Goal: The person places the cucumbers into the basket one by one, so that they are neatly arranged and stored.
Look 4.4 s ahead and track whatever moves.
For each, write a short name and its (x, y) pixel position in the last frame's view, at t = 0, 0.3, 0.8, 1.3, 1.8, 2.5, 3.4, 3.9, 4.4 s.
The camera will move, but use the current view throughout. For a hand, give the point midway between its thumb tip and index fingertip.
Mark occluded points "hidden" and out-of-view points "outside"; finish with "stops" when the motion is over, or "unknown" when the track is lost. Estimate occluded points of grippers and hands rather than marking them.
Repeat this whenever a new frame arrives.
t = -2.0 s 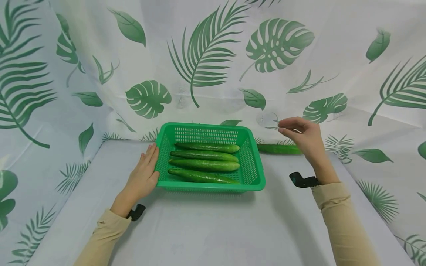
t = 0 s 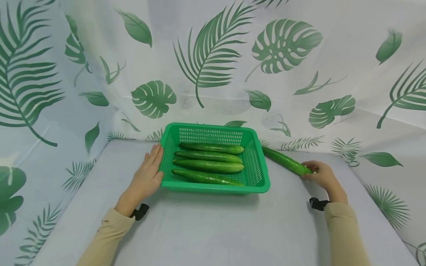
long green cucumber: (286, 161) (289, 166) (290, 167) (297, 161) (306, 136) (241, 135) (218, 177) (215, 182) (215, 182)
right hand: (308, 170) (310, 176) (312, 178) (326, 169) (343, 147) (283, 140) (244, 175) stops

